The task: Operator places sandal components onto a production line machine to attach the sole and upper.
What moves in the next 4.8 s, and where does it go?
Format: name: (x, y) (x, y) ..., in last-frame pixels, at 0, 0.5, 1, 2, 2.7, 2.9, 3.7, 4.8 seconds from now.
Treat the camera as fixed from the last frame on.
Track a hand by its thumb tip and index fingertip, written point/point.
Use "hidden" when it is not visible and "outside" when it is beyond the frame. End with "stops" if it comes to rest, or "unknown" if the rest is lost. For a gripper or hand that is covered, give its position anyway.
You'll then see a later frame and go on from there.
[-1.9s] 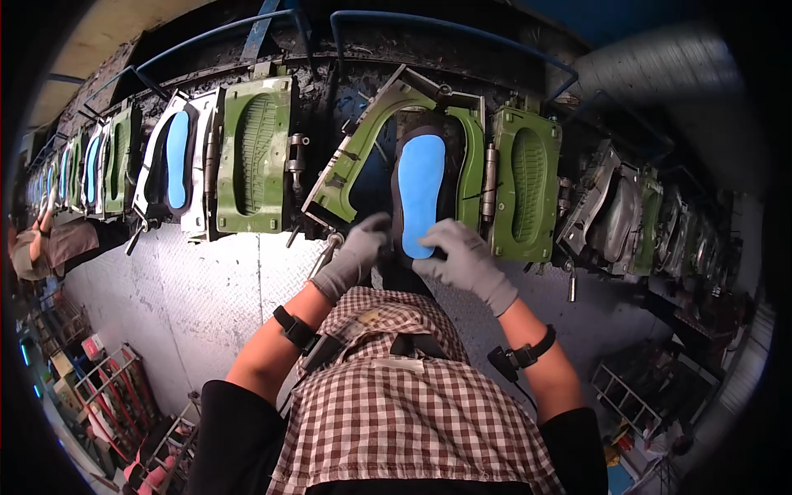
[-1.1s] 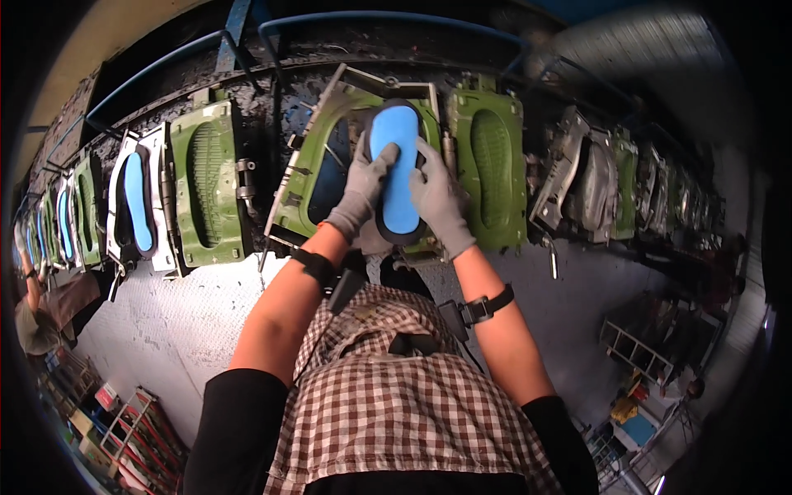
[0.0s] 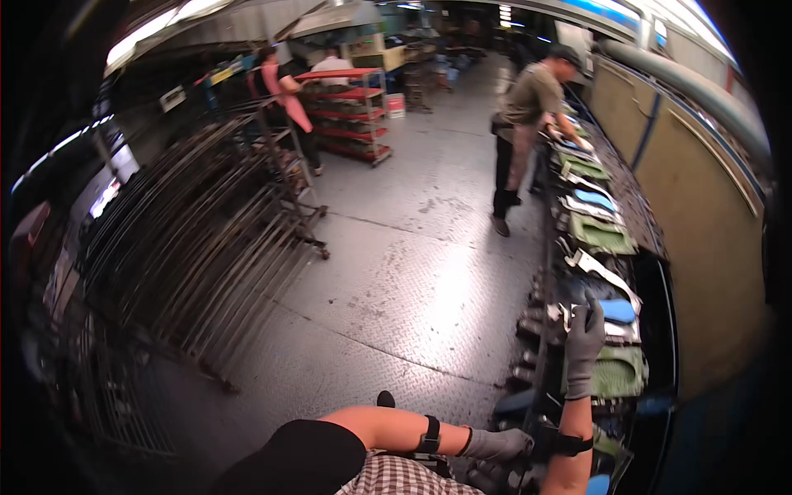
left hand: (527, 446)/(532, 452) (464, 304)/(469, 313) (514, 358)/(525, 358) (462, 441)/(468, 453) (433, 307)/(440, 307) (416, 287)/(422, 286) (374, 222)/(367, 223) (328, 204)/(329, 216)
right hand: (579, 308)/(586, 292) (486, 194)/(489, 190) (606, 251)/(610, 247) (582, 486)/(587, 485) (495, 319)/(499, 314) (463, 330)/(470, 327) (390, 165)/(388, 163) (346, 177)/(343, 176)

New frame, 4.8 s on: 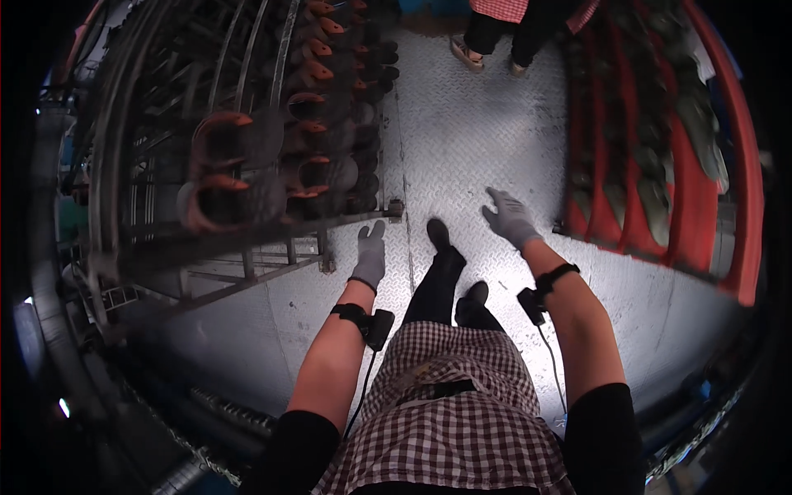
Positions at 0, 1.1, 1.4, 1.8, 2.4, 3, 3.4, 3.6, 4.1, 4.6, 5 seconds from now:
brown sandal upper with blue insole: hidden (365, 226) (429, 225) (401, 329) (324, 451) (277, 459) (266, 466) (243, 473) (244, 483) outside outside
brown sandal upper with blue insole: hidden (366, 150) (440, 136) (415, 287) (133, 409) (168, 434) (164, 453) (166, 458) (223, 469) (220, 480) (220, 480)
brown sandal upper with blue insole: hidden (366, 120) (447, 100) (258, 234) (116, 410) (159, 443) (158, 461) (160, 452) (215, 473) (215, 479) (215, 479)
left hand: (380, 222)/(372, 226) (356, 235)/(351, 234) (437, 248)/(432, 243) (428, 331)/(417, 331) (309, 452)/(308, 455) (271, 464)/(276, 463) (271, 472)/(268, 469) (243, 475)/(245, 473) (229, 479)/(235, 474) outside outside
right hand: (483, 207)/(489, 187) (379, 135)/(368, 128) (467, 122)/(458, 108) (418, 271)/(405, 276) (126, 401)/(121, 401) (164, 434)/(162, 432) (150, 447)/(151, 449) (162, 455)/(161, 458) (213, 466)/(213, 466) outside outside

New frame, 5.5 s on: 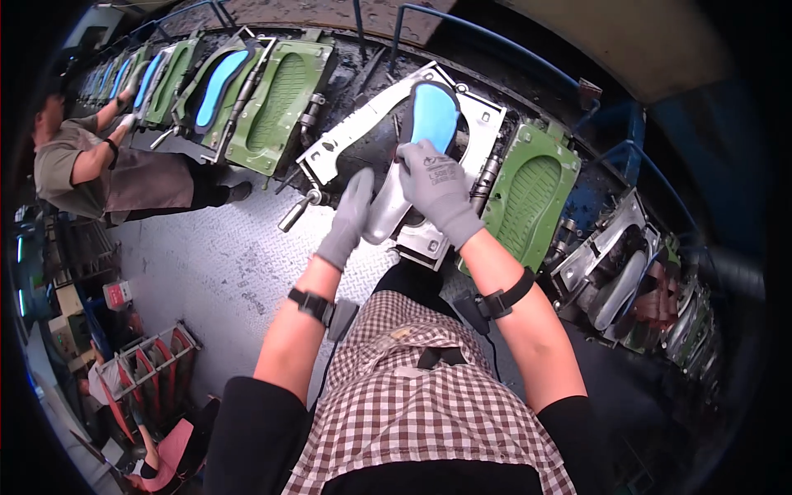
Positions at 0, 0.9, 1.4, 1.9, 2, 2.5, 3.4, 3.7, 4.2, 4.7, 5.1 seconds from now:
brown sandal upper with blue insole: (429, 134) (425, 179) (421, 160) (444, 160) stops
brown sandal upper with blue insole: (648, 303) (648, 303) (648, 303) (639, 296) (639, 291) (671, 261) (614, 282) stops
silver metal shoe last: (620, 290) (620, 290) (620, 290) (620, 290) (623, 288) (600, 290) hidden hidden hidden hidden hidden
left hand: (375, 172)/(384, 173) (441, 152)/(434, 122) (417, 141)/(397, 113) (615, 295)/(623, 262) (624, 295)/(620, 264) (620, 292)/(612, 279) (617, 387)/(609, 384) (654, 445)/(642, 452) (663, 432)/(654, 439) (687, 389)/(683, 394) (690, 378)/(684, 384)
right hand: (408, 162)/(409, 153) (436, 194)/(472, 165) (574, 228)/(583, 221) (617, 305)/(624, 310) (627, 308)/(630, 309) (660, 277)/(668, 268) (676, 259)/(670, 253) (706, 236)/(704, 229) (699, 251)/(698, 241) (703, 245)/(703, 235) (712, 241)/(711, 233)

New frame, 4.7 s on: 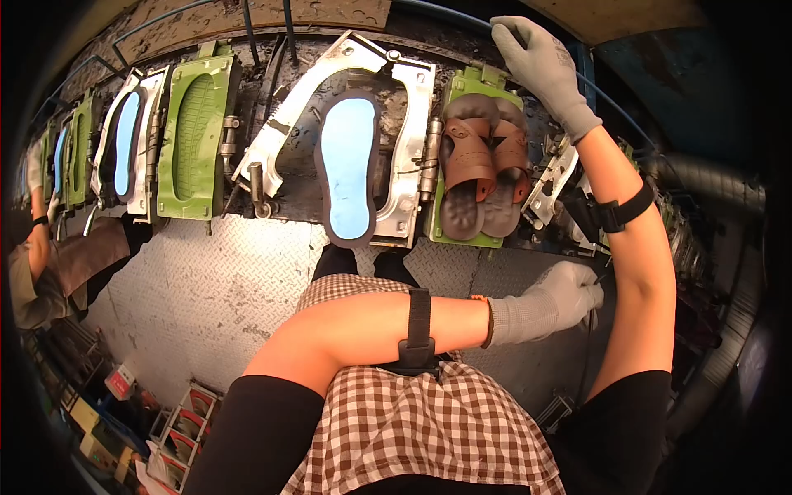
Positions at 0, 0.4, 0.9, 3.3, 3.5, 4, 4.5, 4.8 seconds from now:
brown sandal upper with blue insole: (467, 161) (467, 161) (467, 161) (555, 177) (617, 192) (628, 173) (580, 208) (579, 213)
brown sandal upper with blue insole: (507, 163) (507, 163) (507, 163) (629, 195) (645, 206) stops
silver metal shoe last: hidden hidden (594, 191) (594, 191) (594, 191) (565, 193) hidden hidden
left hand: (597, 298)/(594, 308) (597, 275)/(589, 288) (395, 191)/(391, 173) (512, 177)/(501, 138) (592, 203)/(585, 165) (574, 175)/(566, 175) (545, 197)/(553, 196) (570, 192)/(548, 178)
right hand: (497, 31)/(503, 23) (512, 15)/(514, 12) (409, 111)/(403, 114) (626, 216)/(633, 206) (617, 228)/(619, 214) (626, 200)/(625, 191) (557, 251)/(560, 242) (573, 218)/(576, 198)

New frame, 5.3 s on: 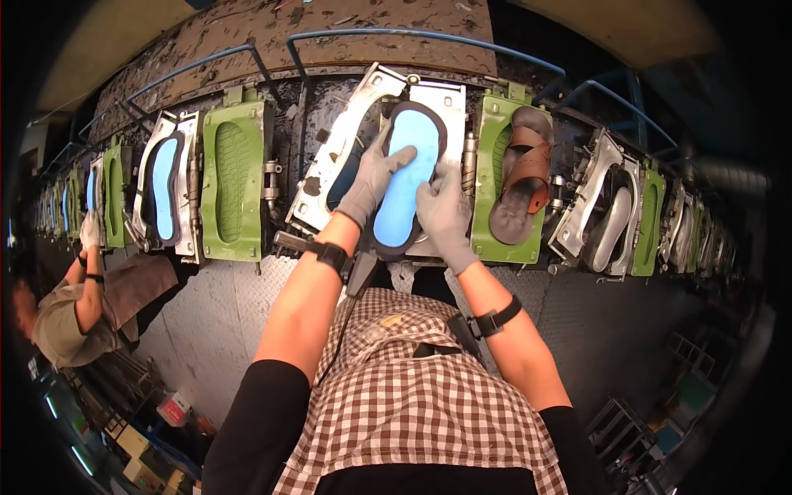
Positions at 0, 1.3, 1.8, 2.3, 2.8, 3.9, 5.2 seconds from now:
brown sandal upper with blue insole: (523, 173) (652, 215) (632, 198) (617, 225) (616, 228) (635, 223) (612, 205)
silver metal shoe last: (610, 229) (603, 224) (595, 239) hidden hidden hidden hidden
silver hinged mold frame: (582, 196) (582, 196) (582, 196) (582, 196) (582, 196) (572, 196) (564, 194)
left hand: (410, 150)/(388, 125) (606, 216)/(592, 200) (591, 240)/(581, 224) (582, 251)/(571, 231) (609, 207)/(598, 203) (562, 252)/(550, 242) (462, 388)/(459, 380)
right hand: (421, 186)/(435, 169) (648, 234)/(646, 229) (605, 226)/(604, 217) (611, 240)/(607, 232) (608, 229)/(609, 223) (619, 256)/(620, 243) (603, 242)/(603, 233)

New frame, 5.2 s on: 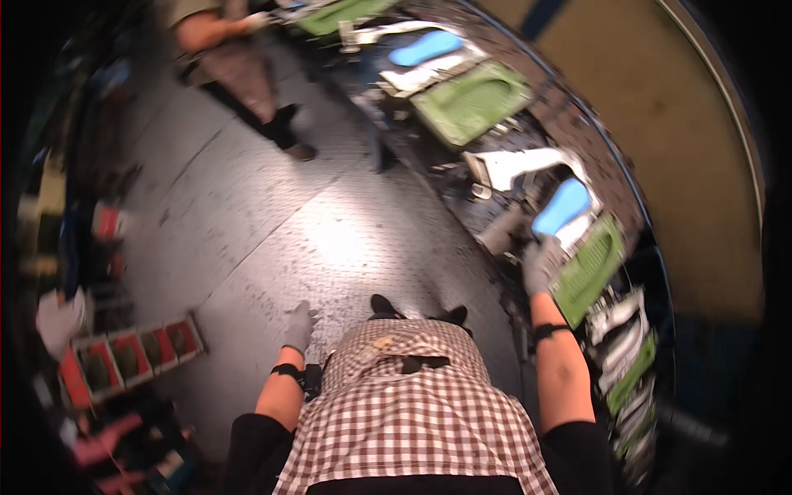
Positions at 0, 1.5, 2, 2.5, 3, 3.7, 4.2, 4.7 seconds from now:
bunch of brown sandal uppers: hidden hidden hidden hidden hidden (228, 494) outside outside
bunch of brown sandal uppers: hidden hidden hidden hidden hidden (213, 485) outside outside
left hand: (305, 299)/(308, 303) (216, 440)/(229, 442) outside outside (245, 491)/(253, 494) outside outside outside
right hand: (537, 244)/(541, 238) (195, 270)/(196, 268) (172, 434)/(172, 433) outside outside (214, 484)/(213, 486) outside outside

